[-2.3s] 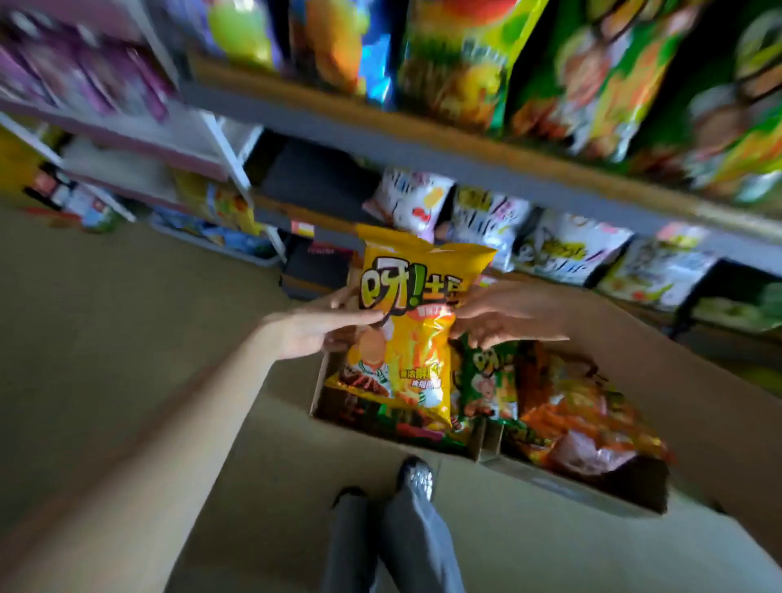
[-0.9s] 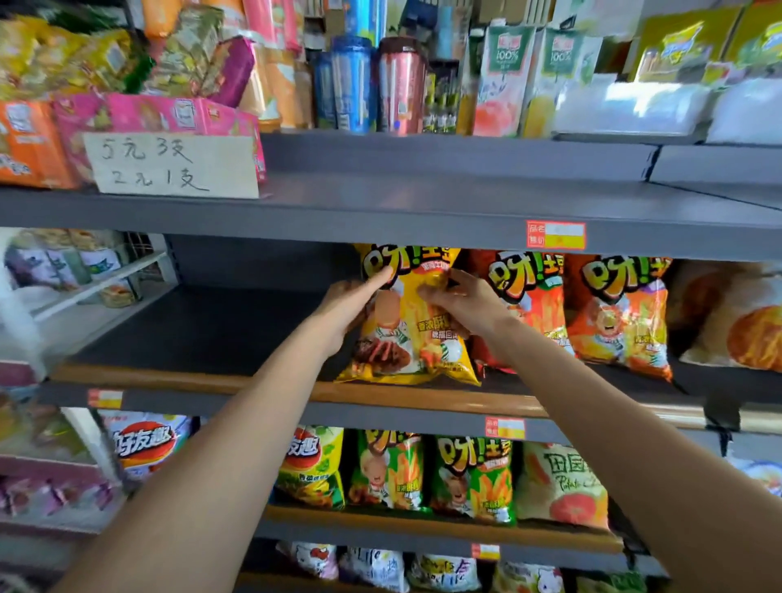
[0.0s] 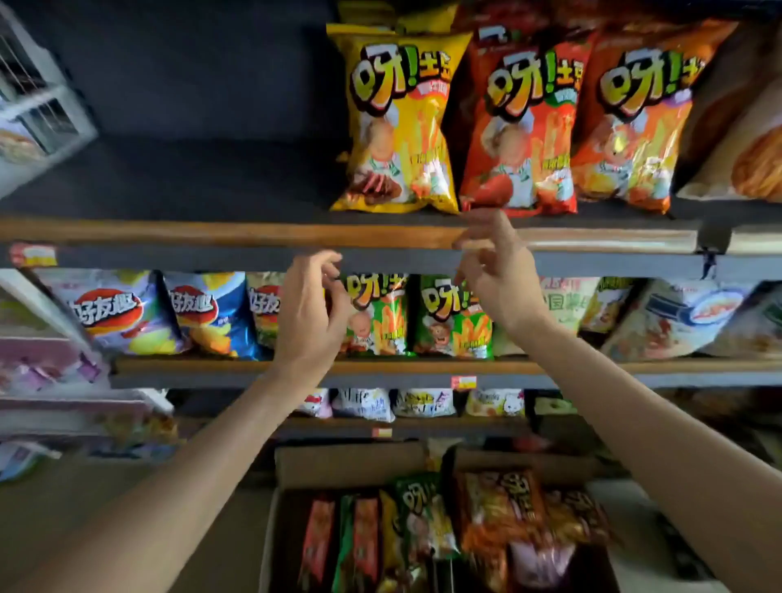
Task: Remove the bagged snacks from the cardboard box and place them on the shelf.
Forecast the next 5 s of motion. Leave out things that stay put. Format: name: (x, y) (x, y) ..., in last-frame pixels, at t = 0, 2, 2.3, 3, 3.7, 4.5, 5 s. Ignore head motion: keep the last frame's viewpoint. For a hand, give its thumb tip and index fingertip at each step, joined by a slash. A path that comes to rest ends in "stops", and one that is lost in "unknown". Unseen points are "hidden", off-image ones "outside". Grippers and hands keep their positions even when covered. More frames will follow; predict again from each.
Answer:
orange potato stick bag: (499, 507) (637, 487) (637, 363) (324, 195) (271, 119) (285, 73) (285, 73)
right hand: (471, 254)/(460, 221) (687, 438)/(702, 436) (754, 281)/(760, 279) (370, 197)/(388, 176) (250, 121)/(300, 96) (399, 158)/(379, 148) (719, 360)/(694, 357)

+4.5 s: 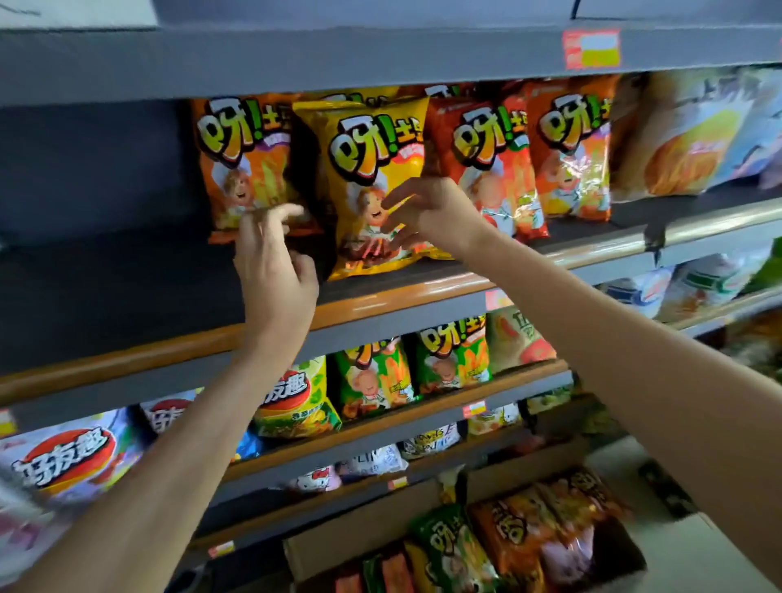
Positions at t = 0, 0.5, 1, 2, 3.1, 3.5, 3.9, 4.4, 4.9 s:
orange potato stick bag: (628, 499) (628, 499) (626, 480) (714, 457) (347, 283) (251, 233) (272, 223) (253, 223) (253, 223)
left hand: (292, 256)/(298, 212) (608, 366)/(603, 340) (603, 452)/(606, 438) (647, 461)/(607, 424) (340, 265)/(330, 302) (197, 171)/(196, 188) (227, 201)/(190, 190) (422, 210)/(414, 181) (591, 419)/(577, 391)
right hand: (407, 221)/(386, 216) (685, 330)/(666, 333) (654, 475)/(646, 475) (711, 429)/(714, 421) (409, 302)/(398, 245) (272, 203)/(300, 173) (304, 215)/(311, 184) (505, 214)/(493, 200) (648, 395)/(646, 403)

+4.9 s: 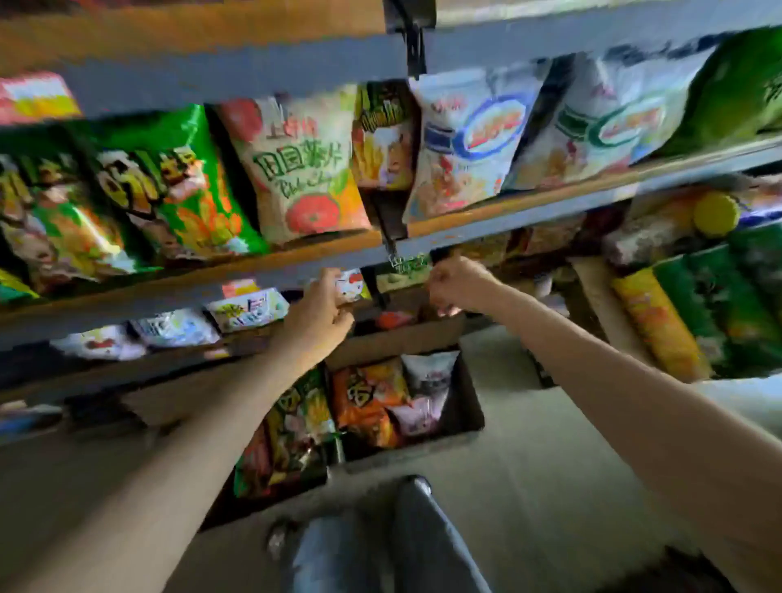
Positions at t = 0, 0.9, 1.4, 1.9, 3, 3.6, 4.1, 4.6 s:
orange potato stick bag: (370, 389) (370, 391) (304, 380) outside outside outside outside outside
left hand: (344, 310)/(341, 274) (334, 404)/(333, 398) unknown
right hand: (433, 284)/(428, 294) (391, 376)/(392, 380) (294, 392)/(304, 381) unknown

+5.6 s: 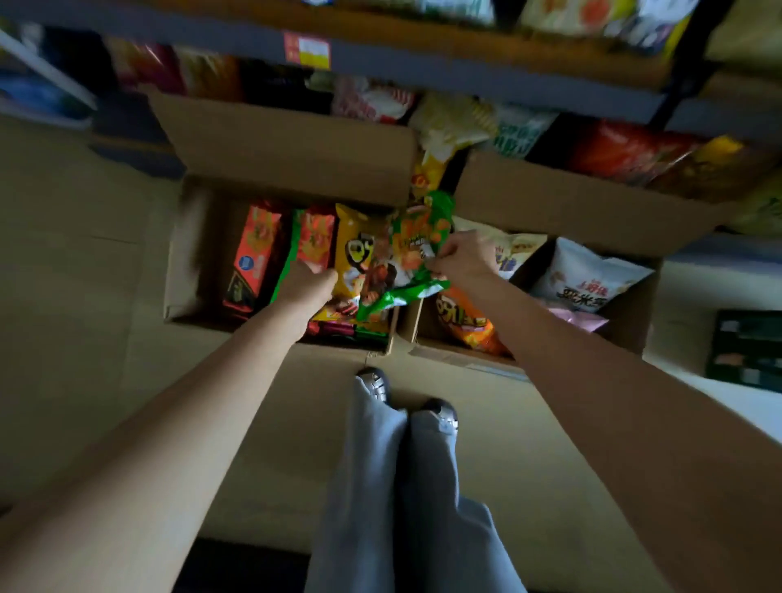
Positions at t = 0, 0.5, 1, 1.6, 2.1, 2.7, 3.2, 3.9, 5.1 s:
yellow potato stick bag: (353, 263) (353, 263) (353, 263) (353, 263) (353, 263) (353, 263) (353, 263) (353, 263) (321, 208)

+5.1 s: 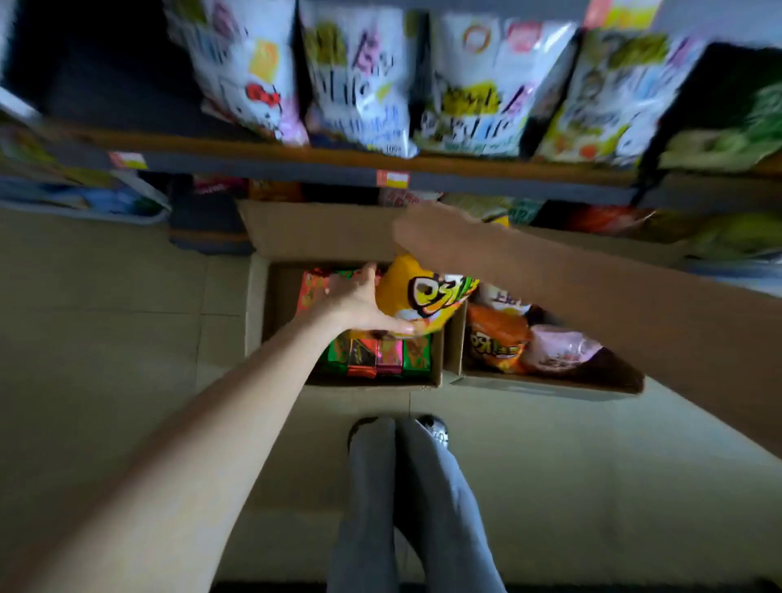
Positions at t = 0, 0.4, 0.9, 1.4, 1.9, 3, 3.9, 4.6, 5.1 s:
pink corn stick bag: (560, 348) (560, 348) (560, 348) (560, 348) (560, 348) (560, 348) (560, 348) (576, 344) outside

